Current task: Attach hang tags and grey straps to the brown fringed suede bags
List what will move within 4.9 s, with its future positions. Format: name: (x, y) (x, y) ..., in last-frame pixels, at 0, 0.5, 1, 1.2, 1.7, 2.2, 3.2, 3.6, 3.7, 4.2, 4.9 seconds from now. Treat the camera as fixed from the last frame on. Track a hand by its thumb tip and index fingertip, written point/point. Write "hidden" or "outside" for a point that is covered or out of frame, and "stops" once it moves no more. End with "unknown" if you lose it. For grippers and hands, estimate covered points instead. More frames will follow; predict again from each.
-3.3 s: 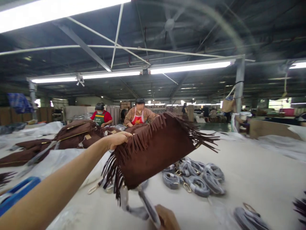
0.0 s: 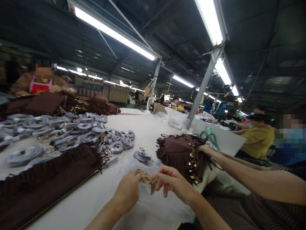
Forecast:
brown fringed suede bag: (48, 185) (48, 185) (48, 185) (48, 185) (48, 185) (48, 185) (52, 188) (45, 193) (46, 193) (44, 193) (44, 192)
brown paper hang tag: (153, 185) (133, 202) outside outside outside outside hidden hidden hidden outside outside
left hand: (135, 189)/(147, 180) (127, 195)/(130, 188) (64, 199)/(67, 203) (49, 207)/(45, 213) outside/(55, 207) outside outside outside outside outside outside
right hand: (157, 174)/(156, 178) (132, 164)/(134, 165) (67, 178)/(71, 173) (45, 218)/(34, 228) (45, 201)/(54, 206) (60, 172)/(75, 173) outside outside outside outside outside

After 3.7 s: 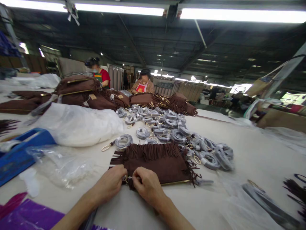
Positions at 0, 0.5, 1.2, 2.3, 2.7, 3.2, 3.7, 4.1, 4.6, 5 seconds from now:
brown paper hang tag: hidden (157, 209) (156, 205) (151, 207) (152, 208) (151, 206) (149, 204) (140, 200) (138, 197) (140, 192)
left hand: (121, 178)/(125, 183) (121, 181)/(121, 182) (122, 176)/(122, 179) (119, 174)/(121, 170) (116, 184)/(118, 191) (121, 179)/(122, 185) (117, 173)/(114, 176) (121, 168)/(117, 172) (123, 171)/(121, 176) (123, 168)/(120, 171)
right hand: (136, 178)/(133, 180) (133, 178)/(131, 180) (131, 173)/(131, 175) (127, 177)/(129, 179) (127, 180)/(126, 181) (126, 180)/(126, 177) (129, 172)/(128, 173) (122, 173)/(121, 176) (125, 168)/(126, 174) (127, 170)/(128, 168)

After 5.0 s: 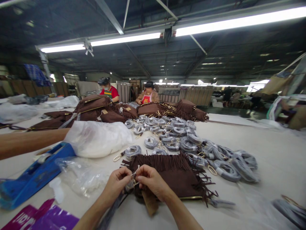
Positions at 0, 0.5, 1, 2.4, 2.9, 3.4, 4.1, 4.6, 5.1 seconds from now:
brown fringed suede bag: (168, 178) (169, 176) (168, 177) (169, 178) (168, 177) (166, 177) (169, 180) (170, 195) (168, 192)
brown paper hang tag: (150, 203) (144, 183) (139, 192) (137, 178) (129, 183) (110, 200) stops
left hand: (133, 177)/(130, 180) (129, 173)/(127, 176) (139, 186)/(137, 186) (132, 175)/(133, 166) (127, 175)/(130, 165) (118, 182)/(122, 171) (120, 183)/(127, 182) (142, 201)/(147, 193) (91, 192)/(98, 170)
right hand: (137, 180)/(137, 177) (142, 180)/(141, 168) (138, 171)/(137, 176) (139, 174)/(140, 178) (140, 173)/(139, 179) (142, 183)/(144, 182) (160, 183)/(156, 182) (159, 195)/(154, 192) (124, 190)/(120, 199)

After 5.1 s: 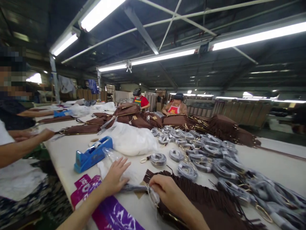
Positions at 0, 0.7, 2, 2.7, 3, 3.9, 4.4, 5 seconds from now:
brown fringed suede bag: (196, 206) (191, 197) (189, 200) (189, 200) (189, 200) (192, 205) (189, 201) (191, 201)
left hand: (125, 179)/(130, 164) (139, 174)/(144, 174) (149, 171)/(153, 168) unknown
right hand: (153, 185)/(149, 192) (145, 175)/(143, 175) (199, 180)/(199, 189) unknown

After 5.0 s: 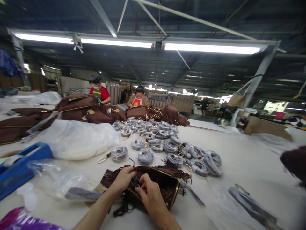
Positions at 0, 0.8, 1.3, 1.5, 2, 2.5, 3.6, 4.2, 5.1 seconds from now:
brown fringed suede bag: (148, 183) (155, 185) (153, 182) (155, 184) (159, 187) (159, 188) (158, 188) (157, 186) (156, 187)
coiled grey strap with gold clasps: (119, 154) (119, 154) (119, 154) (123, 153) (137, 168) (137, 169) (142, 170) (144, 168) (142, 170)
left hand: (138, 173)/(138, 176) (130, 163)/(131, 168) (107, 155)/(108, 156) (117, 147)/(118, 149) (133, 168)/(132, 172) (133, 172)/(133, 176) (138, 172)/(141, 178) (146, 167)/(143, 173) (148, 173)/(143, 178)
right hand: (139, 189)/(138, 186) (139, 176)/(139, 180) (136, 178)/(136, 182) (138, 175)/(136, 177) (139, 176)/(137, 178) (139, 178)/(137, 180) (140, 180)/(145, 181) (154, 165)/(154, 172) (146, 170)/(143, 172)

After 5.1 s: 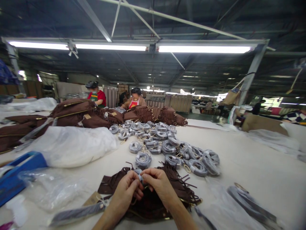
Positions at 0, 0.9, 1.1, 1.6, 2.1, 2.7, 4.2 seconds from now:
brown fringed suede bag: (153, 192) (153, 192) (153, 192) (154, 192) (153, 192) (155, 190) (145, 194)
coiled grey strap with gold clasps: (138, 175) (139, 175) (139, 175) (138, 175) (133, 175) (129, 180) (171, 212)
left hand: (143, 178)/(139, 184) (143, 184)/(139, 182) (143, 183)/(138, 182) (143, 184)/(138, 184) (142, 186)/(138, 186) (116, 188)/(126, 171) (139, 198)/(144, 202)
right hand: (141, 175)/(139, 177) (142, 180)/(142, 184) (142, 181)/(141, 184) (140, 182)/(140, 187) (142, 187)/(139, 194) (152, 210)/(150, 213) (175, 201)/(179, 201)

